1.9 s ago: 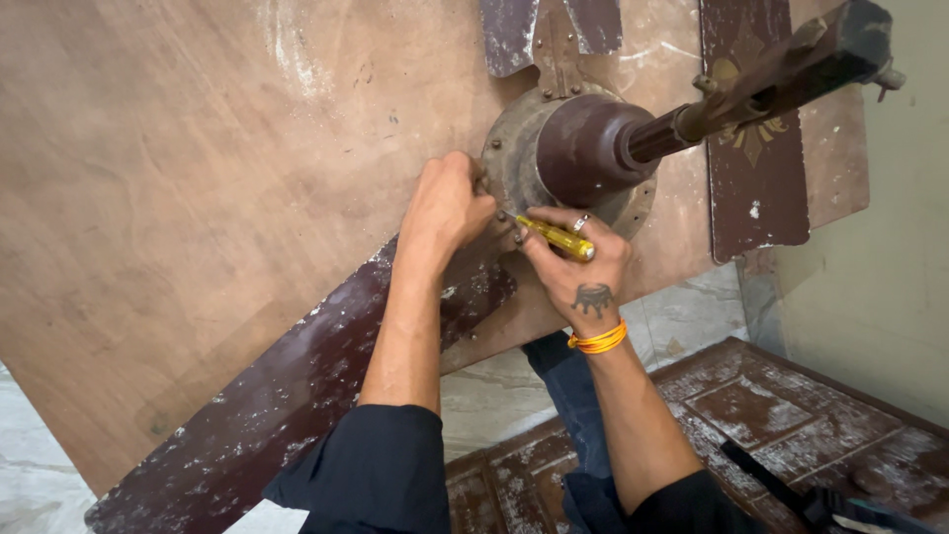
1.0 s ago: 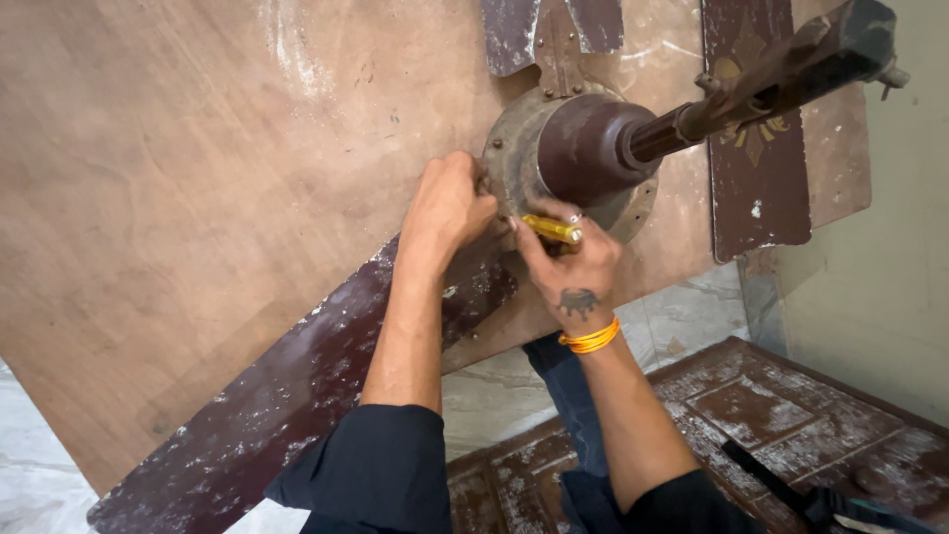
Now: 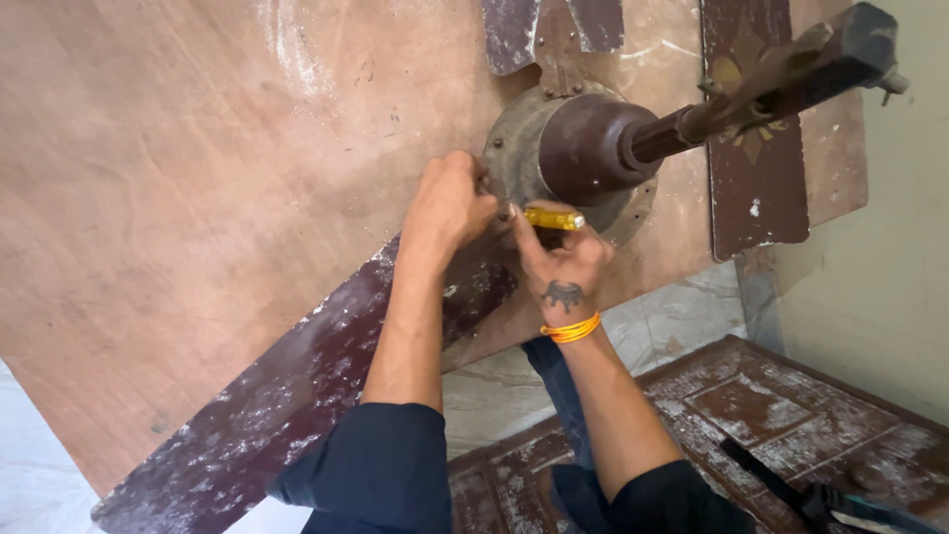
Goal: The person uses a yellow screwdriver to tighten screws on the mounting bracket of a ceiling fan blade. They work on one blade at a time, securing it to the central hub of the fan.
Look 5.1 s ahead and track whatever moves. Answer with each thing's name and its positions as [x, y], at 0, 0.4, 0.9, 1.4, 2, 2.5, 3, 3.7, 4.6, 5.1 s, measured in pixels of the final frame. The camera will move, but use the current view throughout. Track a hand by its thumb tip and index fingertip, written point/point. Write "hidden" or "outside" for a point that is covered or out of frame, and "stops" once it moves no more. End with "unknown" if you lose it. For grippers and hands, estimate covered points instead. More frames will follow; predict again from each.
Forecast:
yellow screwdriver: [550, 218] [548, 236] [576, 246] [576, 240] [553, 238] [554, 242] [550, 245] [537, 230] [541, 235] [592, 240]
right hand: [517, 210]/[534, 203] [515, 208]/[542, 239] [537, 210]/[552, 216] [540, 230]/[549, 201] [534, 233]/[536, 213] [535, 241]/[530, 222] [532, 244]/[528, 223] [515, 225]/[522, 206] [510, 214]/[534, 232] [561, 233]/[569, 218]

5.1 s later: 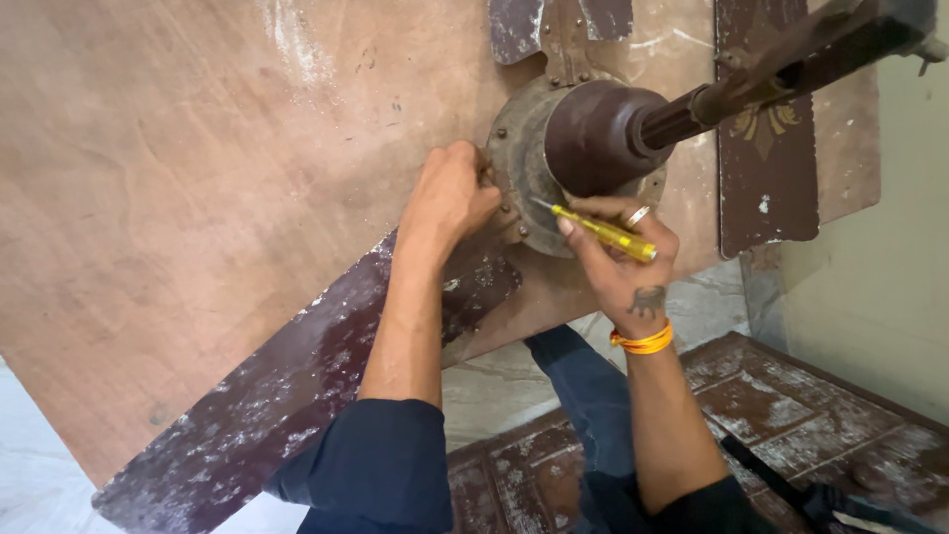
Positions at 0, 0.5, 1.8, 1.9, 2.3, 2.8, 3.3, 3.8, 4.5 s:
yellow screwdriver: [602, 231] [585, 241] [588, 239] [630, 235] [670, 205] [646, 218] [695, 209] [804, 271] hidden
ceiling fan with downrod: [583, 148] [583, 148] [583, 148] [583, 148] [583, 149] [594, 151] [594, 138] [607, 134] [595, 145]
brown fan blade with gold motif: [764, 96] [764, 96] [764, 96] [764, 96] [764, 96] [764, 96] [764, 96] [764, 96] [779, 140]
left hand: [481, 185]/[480, 173] [481, 181]/[481, 169] [480, 185]/[473, 171] [481, 181]/[476, 164] [490, 176]/[483, 167] [489, 146]/[507, 101] [502, 155]/[499, 108] [511, 163]/[505, 106] [493, 147]/[471, 92]
right hand: [570, 224]/[579, 209] [557, 245]/[557, 224] [548, 212]/[568, 250] [604, 206]/[598, 235] [656, 188]/[662, 207] [610, 227]/[628, 250] [666, 213]/[667, 227] [772, 258]/[771, 266] [774, 284]/[776, 282]

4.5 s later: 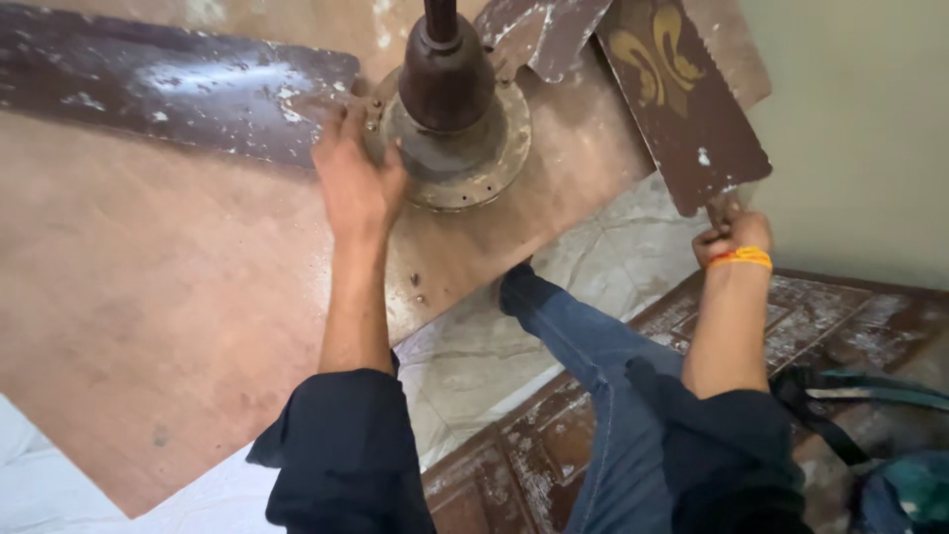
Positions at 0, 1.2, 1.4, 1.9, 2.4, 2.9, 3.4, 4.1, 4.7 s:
yellow screwdriver: hidden outside [822, 419] [646, 362] [673, 376] [664, 415] [684, 410] stops
ceiling fan with downrod: [449, 116] [756, 347] [756, 347] [756, 347] [756, 347] [639, 230] [686, 250] [744, 314] [709, 294]
brown fan blade with gold motif: [663, 67] outside [815, 455] [673, 349] [729, 336] [713, 359] [759, 362] [758, 357] [758, 354]
left hand: [397, 146]/[364, 105] [584, 419]/[618, 385] [600, 424]/[620, 402] [594, 411]/[594, 395] [484, 193]/[466, 175] outside [502, 9]/[482, 6] [517, 108]/[513, 100] [509, 126]/[518, 117]
right hand: [737, 204]/[736, 201] outside [813, 401]/[773, 374] [608, 380]/[612, 354] [637, 372]/[650, 386] [625, 412]/[641, 430] [649, 401]/[657, 421] stops

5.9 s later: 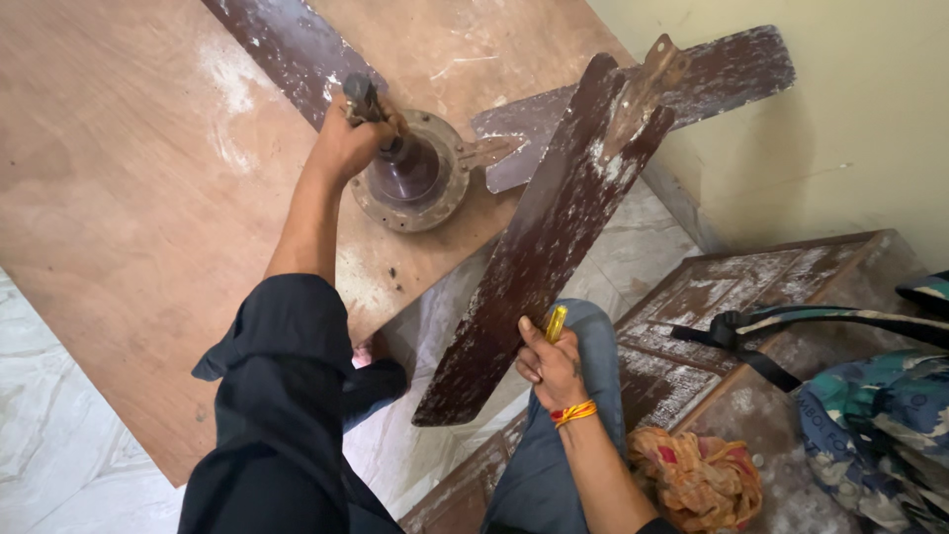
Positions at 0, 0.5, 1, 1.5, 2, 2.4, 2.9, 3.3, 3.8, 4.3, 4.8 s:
yellow screwdriver: [555, 325] [553, 322] [554, 322] [551, 322] [548, 321] [557, 326] [557, 338] [589, 318] [582, 314] [522, 332] [470, 358]
ceiling fan with downrod: [408, 168] [418, 153] [415, 161] [410, 164] [416, 157] [470, 172] stops
brown fan blade with gold motif: [540, 242] [539, 237] [541, 239] [539, 240] [535, 239] [541, 236] [534, 251] [470, 300] [420, 311] [331, 341] [264, 426]
left hand: [386, 127]/[390, 119] [417, 81]/[406, 77] [408, 117]/[416, 112] [407, 116]/[413, 106] [414, 107]/[398, 71] [480, 341]/[448, 310] [438, 384]/[432, 372] [347, 388]/[341, 365] [245, 373]/[194, 347] [413, 415]/[398, 382] [325, 401]/[325, 400]
right hand: [525, 320]/[539, 342] [523, 319]/[538, 340] [525, 318]/[542, 341] [522, 318]/[539, 341] [518, 318]/[538, 339] [526, 323]/[537, 336] [529, 345]/[521, 333] [566, 323]/[554, 308] [529, 306]/[548, 320] [472, 330]/[485, 340] [445, 375]/[440, 373]

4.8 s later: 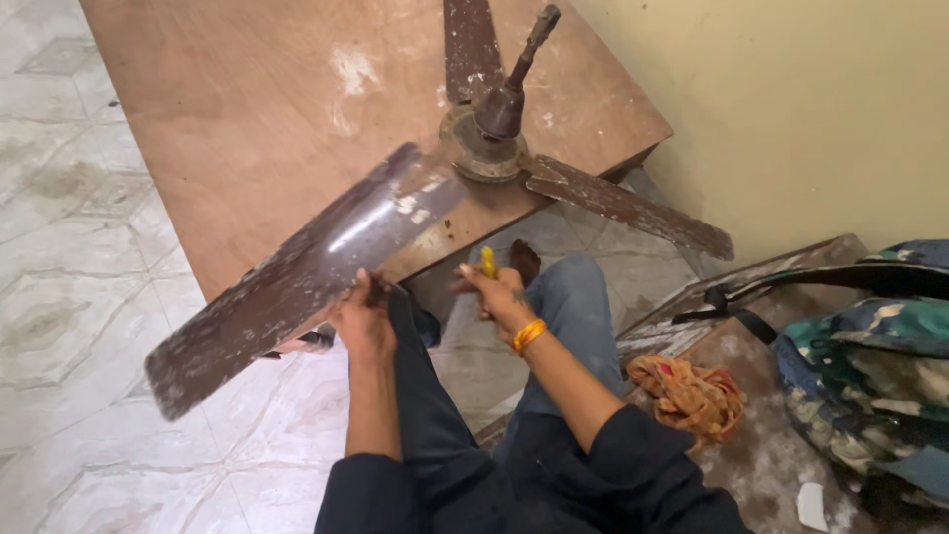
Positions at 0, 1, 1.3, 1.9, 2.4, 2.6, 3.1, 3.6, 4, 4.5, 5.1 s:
yellow screwdriver: [488, 263] [477, 248] [479, 245] [477, 227] [508, 186] [504, 174] [492, 166] stops
brown fan blade with gold motif: [308, 279] [326, 244] [295, 241] [294, 235] [296, 231] [293, 234] [306, 237] stops
small dark screw: [446, 224] hidden hidden hidden hidden [485, 187] [482, 177] stops
left hand: [360, 274]/[360, 276] [366, 253]/[369, 256] [382, 255]/[382, 252] [377, 246]/[379, 242] [381, 243]/[382, 241] [378, 250]/[380, 245] [384, 251]/[381, 247] [387, 246]/[389, 243] [387, 252]/[381, 247] stops
right hand: [466, 267]/[460, 276] [471, 260]/[479, 249] [483, 258]/[487, 249] [470, 233]/[477, 223] [490, 180]/[490, 174] [482, 174]/[488, 170] [479, 164]/[479, 153] [481, 172]/[477, 156] [479, 170]/[475, 156] [485, 175]/[472, 155] [480, 167]/[476, 152]

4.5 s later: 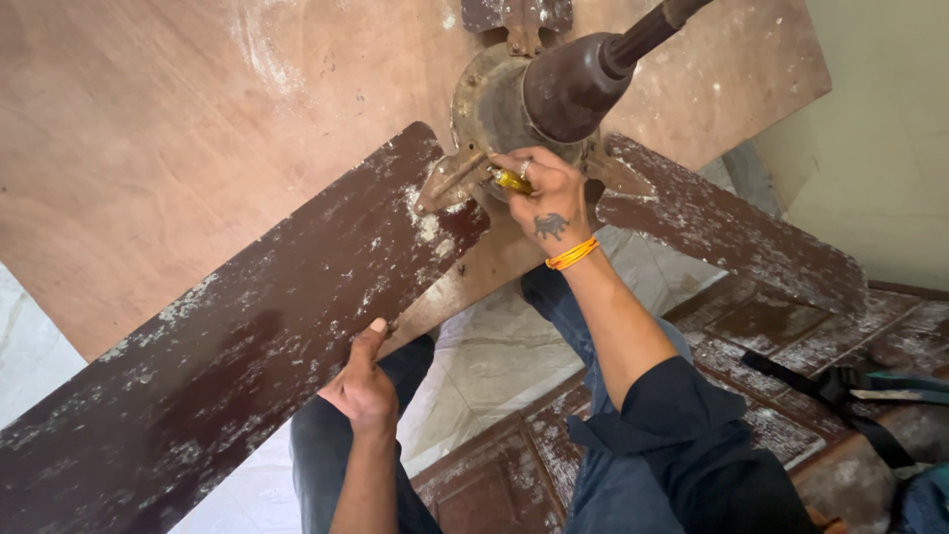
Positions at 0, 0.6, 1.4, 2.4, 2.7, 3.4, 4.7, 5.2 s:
yellow screwdriver: [513, 181] [523, 175] [521, 177] [519, 178] [518, 180] [514, 180] [510, 175] [542, 162]
right hand: [513, 184]/[494, 153] [506, 172]/[501, 149] [510, 177]/[498, 152] [512, 179]/[498, 155] [511, 180]/[497, 157] [504, 180]/[499, 158] [511, 181]/[494, 155] [512, 157]/[514, 142]

